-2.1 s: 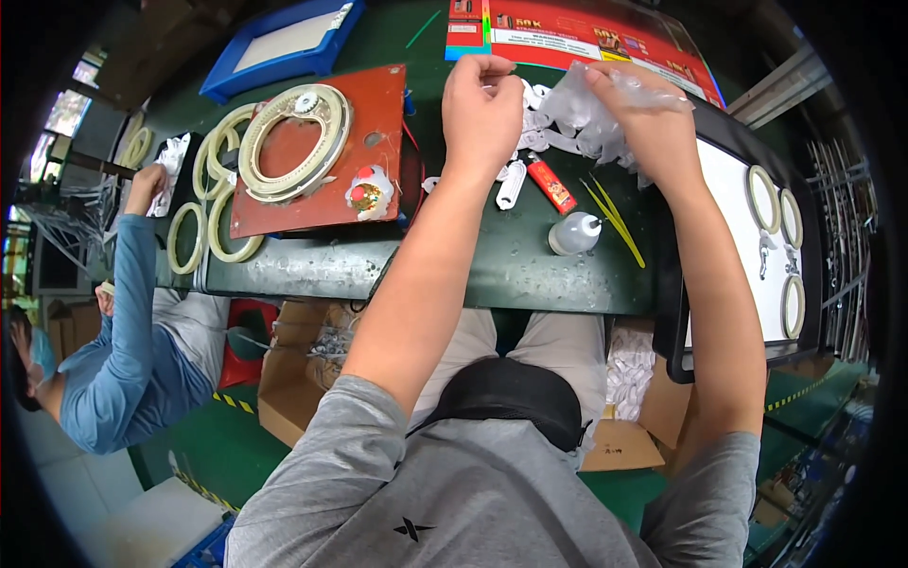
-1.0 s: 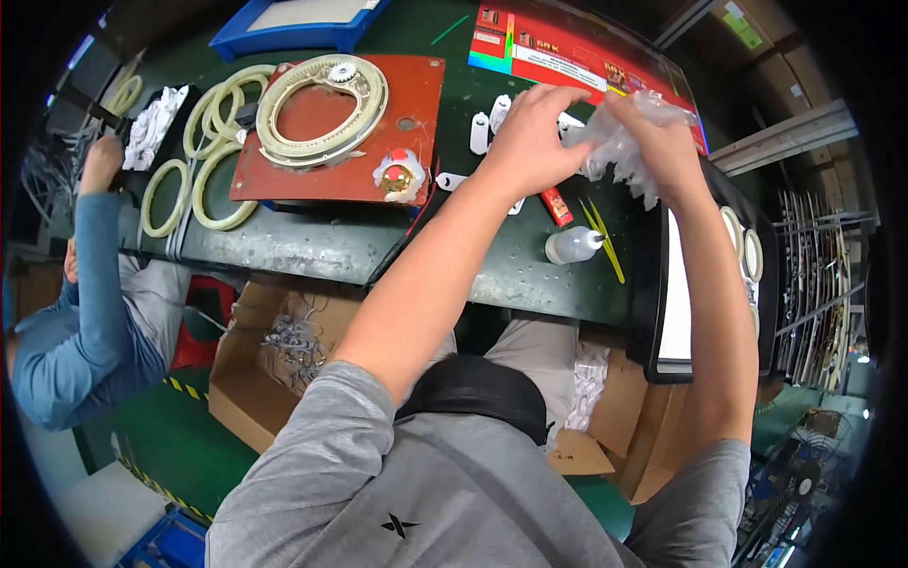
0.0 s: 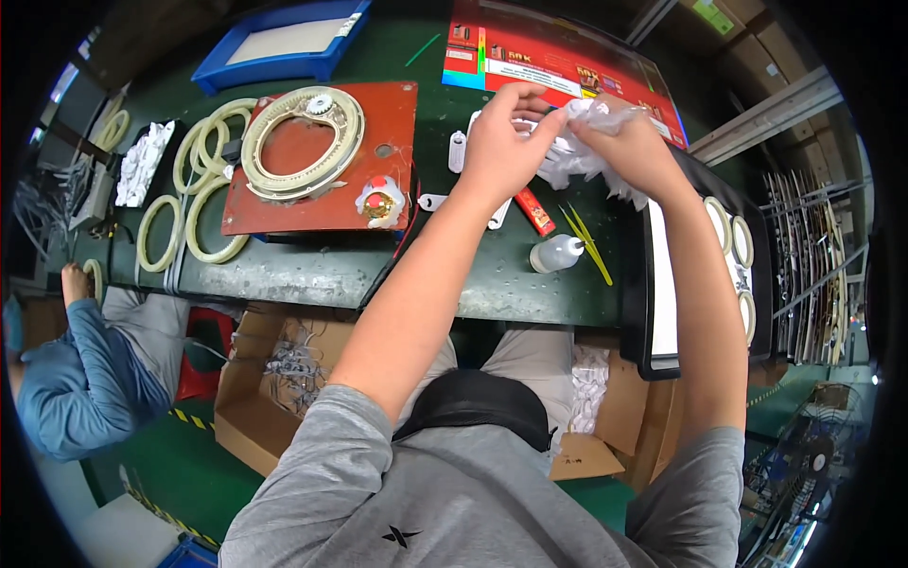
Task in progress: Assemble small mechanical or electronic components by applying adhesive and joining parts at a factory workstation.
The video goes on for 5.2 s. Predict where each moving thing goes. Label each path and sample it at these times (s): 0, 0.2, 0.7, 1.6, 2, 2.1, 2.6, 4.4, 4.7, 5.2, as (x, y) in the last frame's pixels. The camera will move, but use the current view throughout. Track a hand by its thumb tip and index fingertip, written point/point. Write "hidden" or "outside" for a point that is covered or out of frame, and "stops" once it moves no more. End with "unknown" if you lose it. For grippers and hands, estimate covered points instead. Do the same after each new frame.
clear plastic bag: (596, 142) (590, 165) (591, 160) (594, 155) (591, 141) (589, 147) (613, 147) (662, 416) (654, 408) hidden
left hand: (560, 122)/(547, 102) (572, 134)/(558, 126) (547, 120)/(537, 117) (535, 111)/(530, 101) (509, 113)/(497, 103) (510, 114)/(500, 101) (553, 139)/(555, 118) (502, 143)/(492, 112) (474, 174)/(453, 134) (491, 190)/(465, 140)
right hand: (586, 133)/(592, 125) (567, 145)/(574, 136) (570, 130)/(567, 124) (576, 132)/(572, 130) (586, 122)/(585, 107) (583, 126)/(582, 104) (626, 114)/(609, 97) (696, 411)/(687, 415) (654, 405)/(656, 409) (696, 406)/(696, 409)

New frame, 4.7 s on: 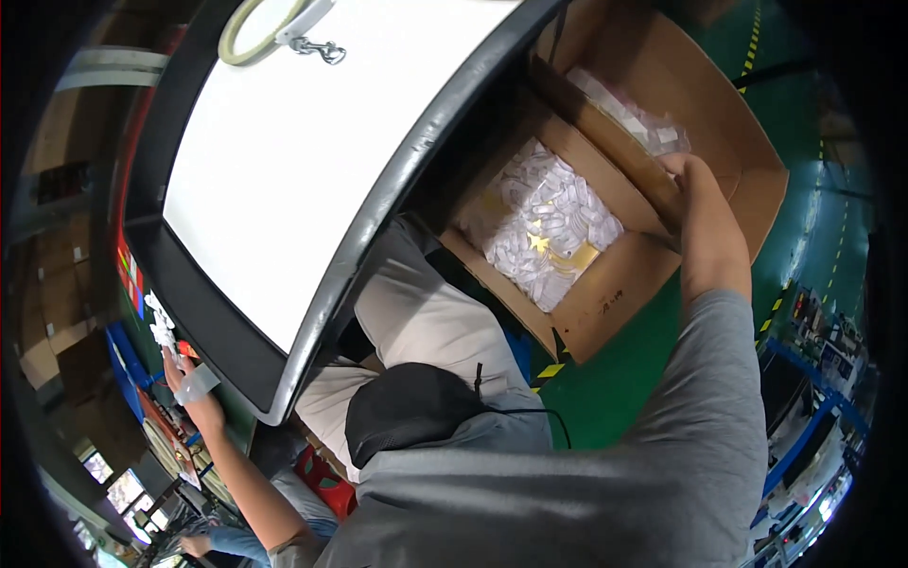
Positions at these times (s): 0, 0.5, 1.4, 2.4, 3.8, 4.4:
large bunch of white plastic tabs: (160, 321) (160, 321) (163, 313) (124, 267) (182, 459) (182, 471)
left hand: (182, 359)/(165, 349) (193, 349)/(166, 349) (176, 336)/(150, 333) (122, 287)/(124, 286) (176, 478)/(175, 473) (182, 476)/(178, 473)
right hand: (652, 138)/(665, 135) (694, 95)/(701, 95) (174, 311)/(156, 285) (115, 273)/(131, 254) (160, 467)/(170, 460) (98, 400)/(98, 382)

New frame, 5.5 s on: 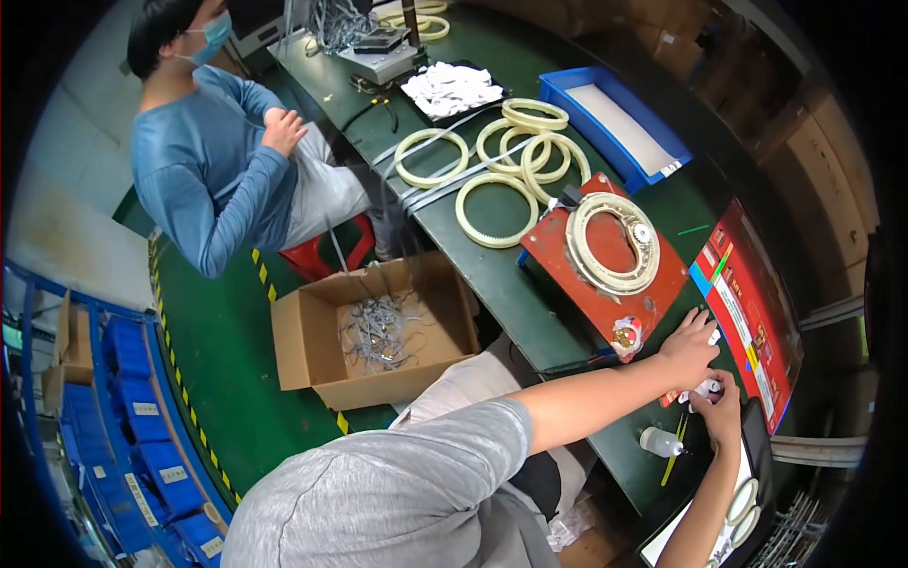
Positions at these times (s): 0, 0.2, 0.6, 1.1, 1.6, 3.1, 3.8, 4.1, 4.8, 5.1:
small bunch of white plastic tabs: (708, 375) (701, 380) (700, 368) (705, 332) (701, 325) (709, 332) (761, 314) (522, 85) (464, 81) hidden
left hand: (707, 372)/(710, 355) (704, 365)/(709, 351) (703, 344)/(714, 340) (720, 324)/(723, 293) (709, 291)/(723, 312) (706, 290)/(722, 319) (777, 287)/(776, 288) (525, 63)/(529, 68) (444, 44)/(437, 54) (461, 83)/(461, 82)
right hand: (692, 400)/(711, 377) (694, 396)/(707, 379) (703, 385)/(708, 374) (738, 368)/(742, 355) (718, 340)/(721, 323) (724, 336)/(726, 321) (712, 373)/(712, 376) stops

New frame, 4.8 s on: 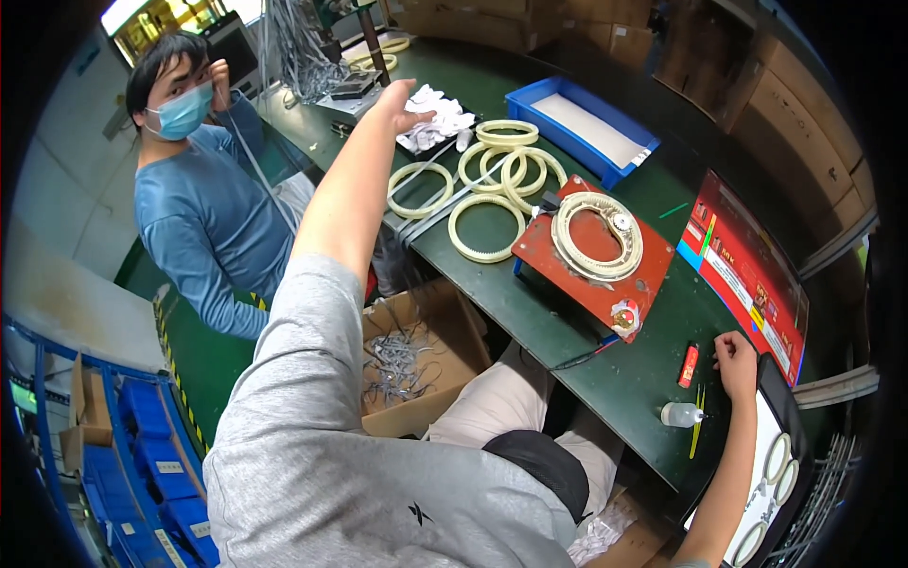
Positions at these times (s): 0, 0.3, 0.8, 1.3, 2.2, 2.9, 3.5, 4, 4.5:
clear glue bottle with needle tip: (681, 415) (681, 415) (681, 415) (681, 415) (681, 415) (726, 354) stops
cream toothed ring with grey strap and clasp: (597, 234) (597, 234) (597, 234) (597, 234) (597, 233) (595, 227) (570, 217) (612, 402) (605, 466)
left hand: (414, 81)/(408, 91) (435, 116)/(435, 115) (462, 153)/(464, 148) (435, 123)/(432, 119) (580, 226)/(576, 196) (569, 206)/(570, 192) (551, 193)/(540, 184) (568, 388)/(589, 352) (579, 474)/(606, 442)
right hand: (720, 340)/(719, 344) (720, 342)/(719, 345) (719, 342)/(718, 347) (717, 340)/(716, 345) (686, 446)/(711, 411) (722, 357)/(737, 360) (656, 316)/(661, 291) (698, 414)/(643, 417) (658, 477)/(636, 484)

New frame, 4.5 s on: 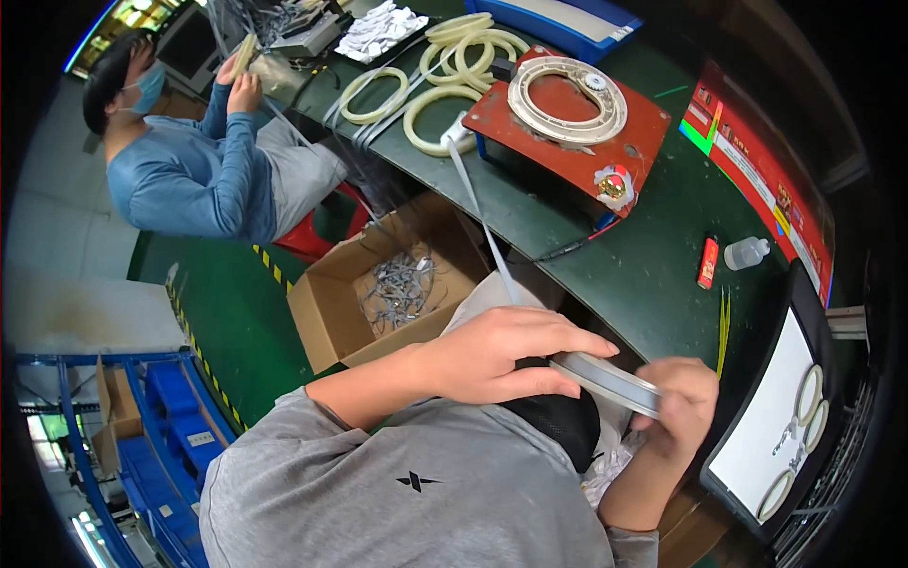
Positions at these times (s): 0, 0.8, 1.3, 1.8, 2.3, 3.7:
cream toothed ring with grey strap and clasp: (607, 385) (643, 300) (676, 496) (657, 424) (645, 354) (637, 361)
cream toothed ring: (444, 121) (444, 121) (439, 136) (428, 70) (587, 98) (569, 98)
left hand: (570, 395)/(604, 351) (436, 90)/(424, 67) (446, 185)/(447, 137) (439, 113)/(429, 98) (634, 149)/(625, 123) (608, 210)/(632, 157)
right hand: (673, 403)/(647, 411) (742, 304)/(696, 336) outside/(743, 544) (730, 448)/(707, 438) (703, 341)/(686, 372) (709, 334)/(689, 369)

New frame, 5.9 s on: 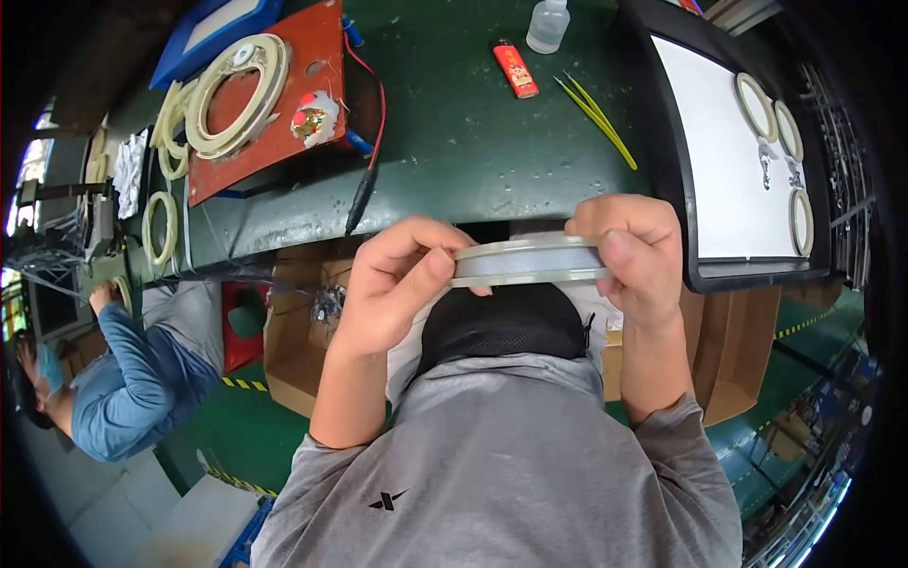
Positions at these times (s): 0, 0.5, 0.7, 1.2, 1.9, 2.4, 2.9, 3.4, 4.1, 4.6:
clear glue bottle with needle tip: (548, 24) (548, 24) (548, 24) (548, 24) (552, 21) (609, 148) (612, 147) (603, 141) stops
cream toothed ring with grey strap and clasp: (528, 263) (538, 265) (539, 257) (570, 223) (456, 152) (464, 155) stops
left hand: (447, 279)/(470, 260) (485, 280)/(512, 236) (440, 264)/(480, 239) (473, 255)/(516, 313) (372, 149)/(395, 171) (385, 137)/(411, 158) stops
right hand: (618, 238)/(619, 273) (557, 267)/(576, 299) (625, 248)/(617, 289) (653, 157)/(651, 239) (537, 27)/(580, 10) (603, 145)/(605, 112) (632, 145)/(611, 119) (619, 142)/(603, 116) stops

